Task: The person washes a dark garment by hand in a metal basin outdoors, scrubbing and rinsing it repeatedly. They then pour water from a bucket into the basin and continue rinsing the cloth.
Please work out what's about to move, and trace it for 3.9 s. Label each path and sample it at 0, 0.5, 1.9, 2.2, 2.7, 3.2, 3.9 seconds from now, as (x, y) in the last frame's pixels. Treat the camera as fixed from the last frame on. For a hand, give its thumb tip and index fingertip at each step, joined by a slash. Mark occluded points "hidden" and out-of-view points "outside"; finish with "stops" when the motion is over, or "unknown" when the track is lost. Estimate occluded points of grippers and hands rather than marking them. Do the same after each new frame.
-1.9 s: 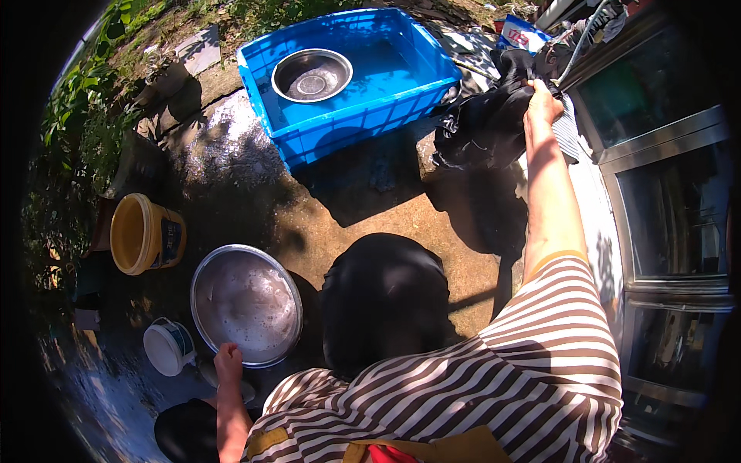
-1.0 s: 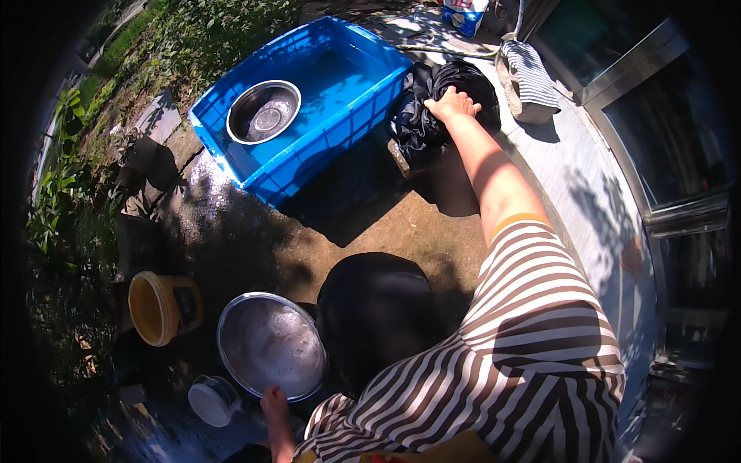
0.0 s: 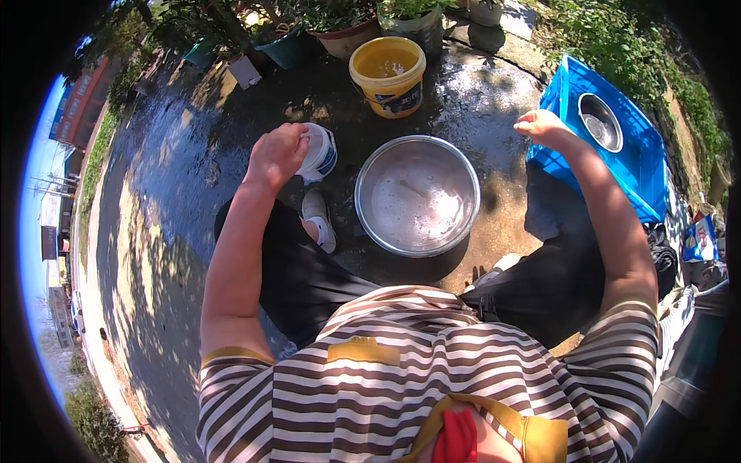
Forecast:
left hand: (303, 140)/(304, 132) (338, 140)/(337, 142) (373, 137)/(365, 139) stops
right hand: (513, 131)/(519, 132) (494, 153)/(496, 147) (504, 171)/(506, 171) stops

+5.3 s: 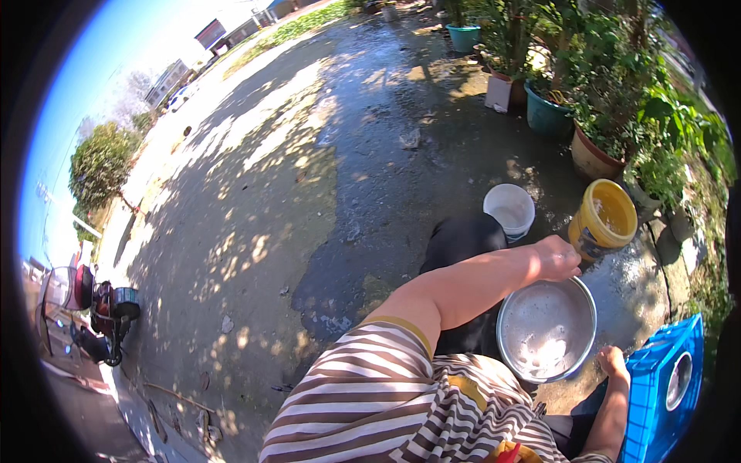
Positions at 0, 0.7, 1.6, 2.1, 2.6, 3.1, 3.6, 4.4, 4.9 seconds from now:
small white plastic bucket: (508, 211) (508, 211) (508, 211) (508, 211) (508, 211) (505, 214) (498, 206) (499, 220) (491, 211)
left hand: (577, 272)/(567, 267) (576, 271)/(581, 265) (568, 308)/(573, 301) (575, 304)/(581, 296) (575, 234)/(580, 229) (510, 211)/(502, 195) (492, 231)/(490, 216) (488, 233)/(488, 229) (478, 219)/(469, 223)
right hand: (599, 353)/(599, 353) (666, 363)/(674, 358) (469, 461)/(462, 460) outside outside (656, 411)/(661, 407) (576, 363)/(577, 368) (574, 369)/(573, 373) (568, 371)/(570, 373)

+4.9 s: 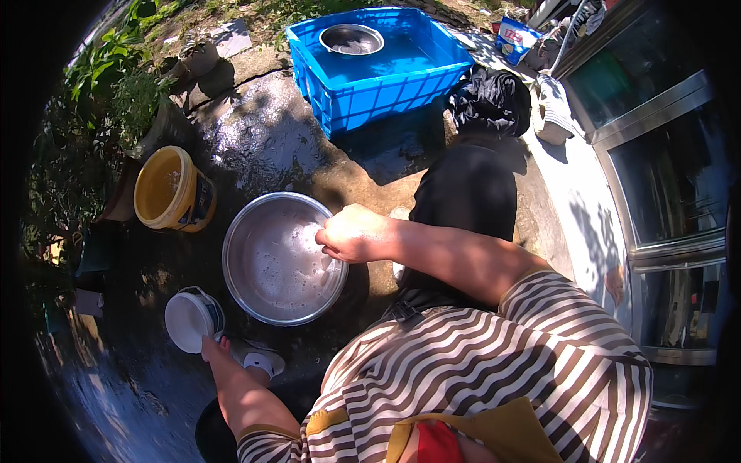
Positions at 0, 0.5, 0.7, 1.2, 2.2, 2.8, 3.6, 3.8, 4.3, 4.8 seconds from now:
small white plastic bucket: (193, 319) (200, 315) (194, 318) (176, 292) (247, 140) (242, 150) (296, 180) (304, 184) (362, 126) (448, 71)
left hand: (204, 333)/(211, 337) (208, 328)/(219, 327) (203, 329)/(209, 326) (196, 317)/(196, 308) (203, 215)/(214, 199) (221, 216)/(224, 201) (281, 233)/(280, 232) (289, 240)/(287, 239) (324, 187)/(321, 190) (402, 117)/(403, 125)
right hand: (330, 250)/(334, 243) (344, 258)/(348, 250) (349, 256)/(352, 247) (346, 256)/(345, 246) (367, 171)/(367, 163) (408, 212)/(409, 202) (398, 196)/(388, 184) (402, 241)/(402, 231) (400, 262)/(404, 257) (484, 192)/(484, 193)

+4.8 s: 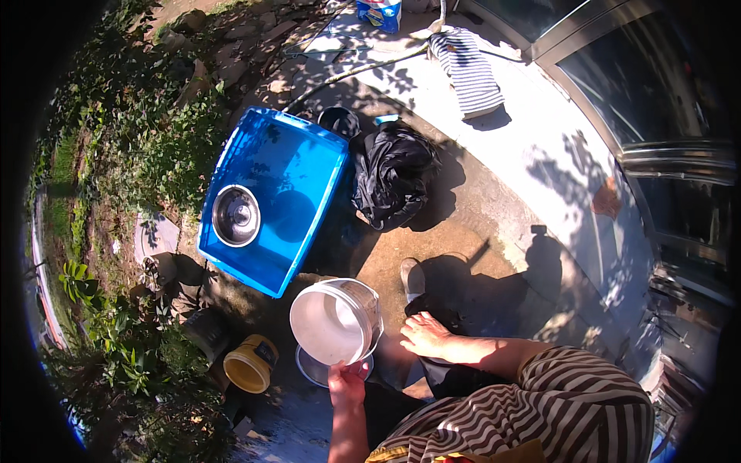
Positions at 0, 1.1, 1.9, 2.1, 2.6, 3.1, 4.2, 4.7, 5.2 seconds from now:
small white plastic bucket: (335, 321) (315, 123) (382, 72) (368, 76) (352, 87) stops
blue and white detergent bag: (379, 14) (379, 14) outside outside outside outside (400, 56) (388, 57) (395, 61)
left hand: (338, 363)/(341, 360) (313, 174)/(318, 178) (396, 106)/(394, 110) (384, 104)/(381, 108) (386, 94)/(365, 111) (341, 70)/(361, 59) (414, 125)/(424, 109) (415, 121)/(426, 105) (401, 123)/(414, 122)
right hand: (404, 344)/(407, 332) (506, 174)/(512, 181) outside outside outside outside (434, 55)/(434, 54) (410, 50)/(412, 54) (446, 63)/(446, 65)

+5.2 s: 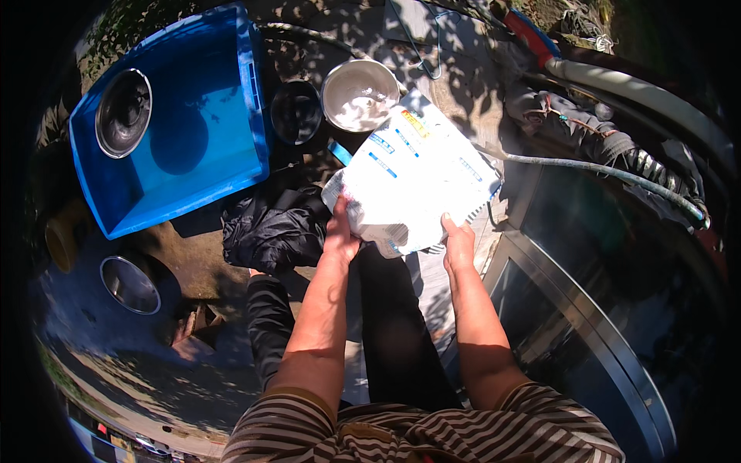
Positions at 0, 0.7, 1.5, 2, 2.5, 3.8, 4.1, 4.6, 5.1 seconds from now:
small white plastic bucket: (360, 96) (360, 96) (360, 96) (360, 96) (360, 96) (422, 111) (446, 114) (518, 100) (505, 98)
blue and white detergent bag: (413, 176) (375, 181) (401, 177) (453, 131) (458, 85) stops
left hand: (342, 195)/(356, 196) (352, 212)/(350, 202) (363, 217)/(361, 207) (404, 145)/(401, 134) (409, 128)/(387, 138) (355, 104)/(338, 82) (333, 169)/(325, 147) (316, 191)/(312, 170) (319, 194)/(315, 173)
right hand: (444, 212)/(442, 209) (419, 139)/(429, 129) (467, 146)/(465, 141) (529, 122)/(527, 120) (527, 95)/(541, 90) (438, 145)/(446, 142) (453, 137)/(468, 149) (501, 107)/(521, 117) (475, 108)/(494, 105)

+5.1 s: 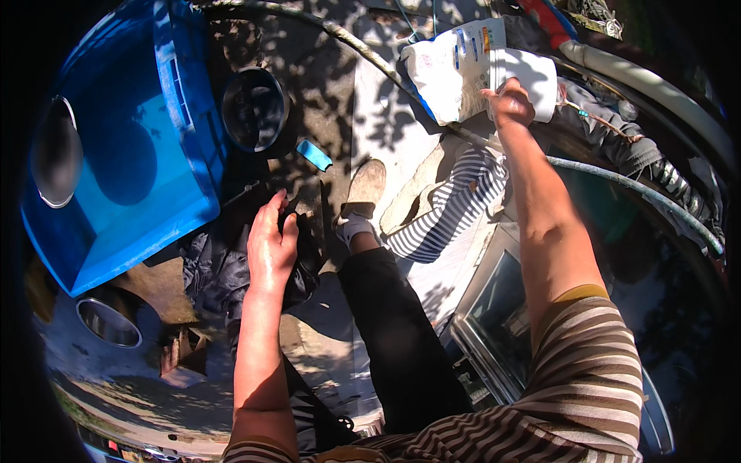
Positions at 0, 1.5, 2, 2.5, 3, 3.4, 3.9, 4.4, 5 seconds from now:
small white plastic bucket: (521, 84) (375, 170) (344, 155) (314, 170) (319, 171) (325, 164) (176, 291) (110, 385) (170, 422)
light blue wire hanger: (418, 16) (418, 16) (418, 16) (418, 16) (388, 3) outside (423, 171) (212, 267) (106, 231)
left hand: (290, 219)/(282, 192) (316, 169)/(302, 128) (292, 188)/(281, 163) (280, 206)/(265, 188) (282, 213)/(268, 191) (287, 210)/(271, 186) (164, 382)/(143, 340) (136, 432)/(134, 422) (191, 452)/(186, 443)
right hand: (479, 92)/(502, 89) (434, 140)/(438, 123) (427, 88)/(418, 90) (410, 36)/(416, 25) (373, 36)/(378, 32) (384, 17)/(388, 19) (449, 260)/(441, 263) (323, 361)/(334, 351) (300, 349)/(304, 323)

